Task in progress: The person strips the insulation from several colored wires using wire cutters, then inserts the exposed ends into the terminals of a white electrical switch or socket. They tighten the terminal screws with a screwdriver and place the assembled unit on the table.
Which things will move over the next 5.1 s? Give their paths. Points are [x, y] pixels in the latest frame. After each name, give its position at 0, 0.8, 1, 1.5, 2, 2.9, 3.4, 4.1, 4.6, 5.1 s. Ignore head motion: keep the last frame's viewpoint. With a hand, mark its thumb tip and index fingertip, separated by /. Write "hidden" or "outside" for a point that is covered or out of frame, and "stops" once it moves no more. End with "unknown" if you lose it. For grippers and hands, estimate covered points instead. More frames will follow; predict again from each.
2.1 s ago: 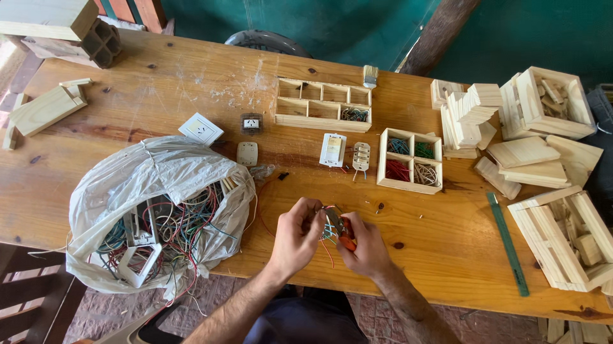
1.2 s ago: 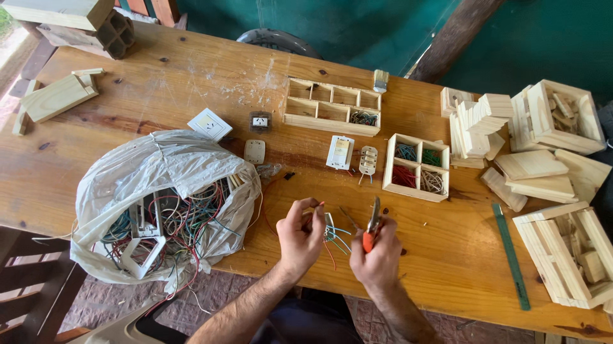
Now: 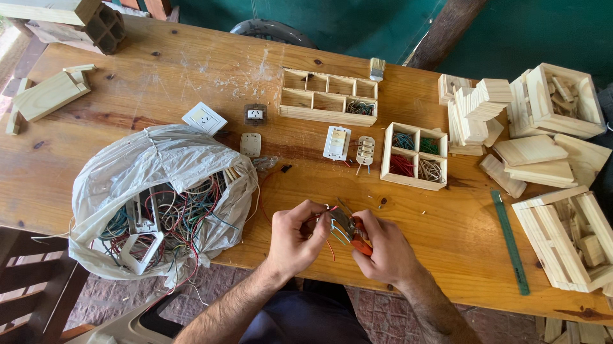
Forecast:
orange-handled cutters: [356, 237] [359, 240] [359, 239] [358, 240] [358, 233] [354, 236] [355, 235] [348, 234] [351, 228] [370, 210]
short red wire: [329, 209] [330, 210] [330, 210] [332, 209] [336, 202] [333, 204] [329, 207] [335, 201] [341, 193] [358, 176]
left hand: [327, 216]/[329, 221] [330, 217]/[329, 222] [330, 217]/[332, 219] [330, 212]/[328, 211] [339, 214]/[333, 204] [330, 211]/[332, 211] [327, 211]/[327, 222] [333, 208]/[338, 213] [336, 197]/[336, 211] [353, 185]/[361, 192]
right hand: [358, 246]/[355, 227] [359, 249]/[356, 231] [358, 250]/[355, 234] [357, 246]/[358, 236] [357, 245]/[354, 235] [353, 243]/[355, 232] [352, 241]/[355, 234] [346, 244]/[349, 236] [343, 236]/[347, 230] [362, 222]/[363, 215]

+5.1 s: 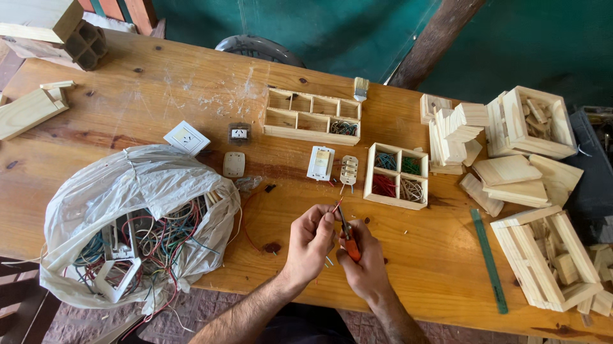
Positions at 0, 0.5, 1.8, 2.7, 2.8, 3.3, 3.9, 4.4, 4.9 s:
orange-handled cutters: [349, 239] [379, 231] [385, 239] [390, 242] stops
short red wire: [336, 207] [365, 204] [337, 217] [335, 225] [335, 230] [332, 237] [321, 233] [318, 237] [318, 239]
left hand: [330, 216]/[339, 223] [362, 211]/[370, 215] [340, 224]/[338, 217] [337, 225]/[337, 225] [334, 225]/[335, 225] [331, 226]/[329, 224] [317, 224]/[316, 224] [306, 225]/[306, 225] [311, 231]/[311, 231]
right hand: [341, 250]/[342, 243] [371, 241]/[375, 237] [377, 247]/[394, 233] [341, 245]/[338, 236] [338, 243]/[335, 236] [332, 246]/[334, 242] [322, 245]/[326, 241] [322, 242]/[327, 240] [317, 246]/[322, 249]

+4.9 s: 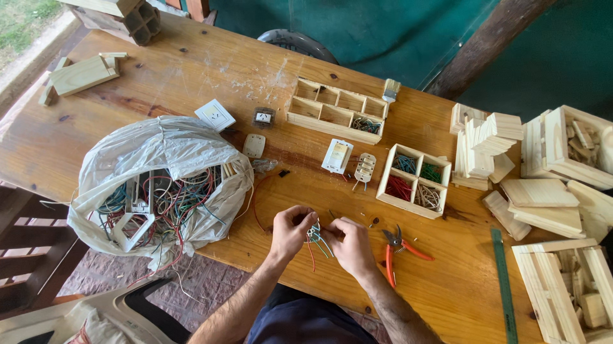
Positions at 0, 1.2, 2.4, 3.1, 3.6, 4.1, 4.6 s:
short red wire: [322, 226] [350, 235] hidden hidden hidden hidden hidden
left hand: [316, 217]/[316, 218] [307, 190]/[311, 194] [313, 249]/[312, 222] stops
right hand: [319, 232]/[324, 235] [353, 243]/[356, 241] [333, 241]/[332, 239] [332, 243]/[333, 241] [330, 242]/[331, 240] stops

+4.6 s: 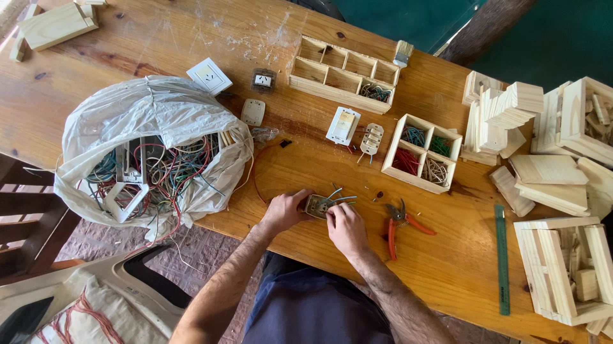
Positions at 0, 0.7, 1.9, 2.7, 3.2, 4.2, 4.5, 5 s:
white socket with colored wires: [319, 206] [317, 207] [318, 205] [314, 202] [317, 200] [324, 196] [325, 192] [327, 191]
left hand: [313, 219]/[314, 190] [316, 221]/[315, 192] [313, 212]/[308, 207] [302, 207]/[302, 206] [310, 199]/[304, 197] [312, 202]/[314, 198] stops

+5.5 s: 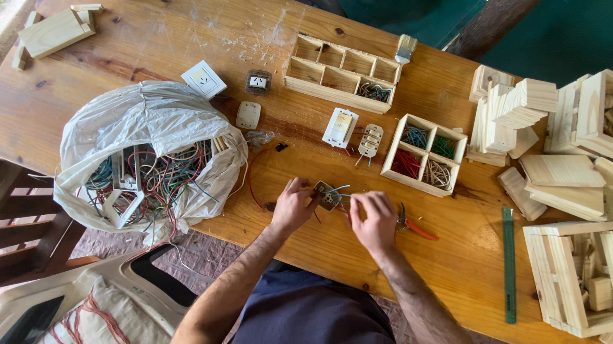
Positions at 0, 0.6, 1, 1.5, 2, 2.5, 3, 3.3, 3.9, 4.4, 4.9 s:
left hand: [318, 197]/[314, 194] [318, 198]/[316, 196] [320, 197]/[318, 195] [323, 194]/[320, 192] [322, 192]/[320, 196] [308, 182]/[309, 181] [311, 188]/[316, 178] [317, 223]/[326, 181] [314, 225]/[317, 187] stops
right hand: [350, 202]/[350, 201] [358, 207]/[343, 191] [345, 205]/[334, 186] [337, 208]/[332, 189] [337, 198]/[333, 188] [332, 202]/[337, 182] [330, 213]/[341, 182] [331, 221]/[338, 188] [326, 219]/[329, 190] stops

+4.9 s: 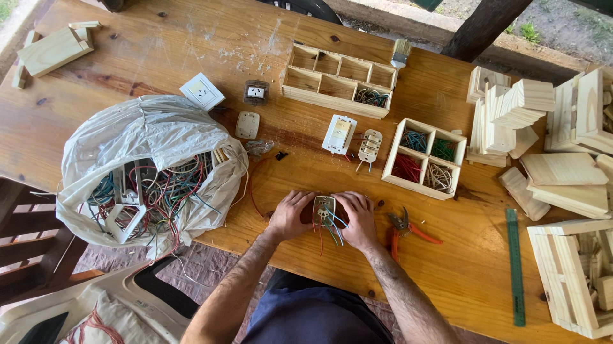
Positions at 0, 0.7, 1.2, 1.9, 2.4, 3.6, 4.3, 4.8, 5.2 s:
white socket with colored wires: [324, 211] [323, 209] [323, 209] [324, 208] [322, 209] [324, 209] [324, 210] [322, 201] [327, 185]
left hand: [319, 229]/[318, 193] [318, 226]/[318, 192] [320, 228]/[318, 192] [318, 225]/[317, 190] [317, 228]/[319, 191] [316, 230]/[318, 192] [319, 229]/[319, 191] [322, 220]/[317, 184] [320, 203]/[323, 167]
right hand: [327, 224]/[331, 194] [330, 224]/[333, 193] [328, 224]/[333, 193] [330, 223]/[333, 192] [329, 227]/[334, 192] [327, 227]/[334, 197] [329, 227]/[335, 196] [335, 221]/[346, 197] [360, 205]/[365, 201]

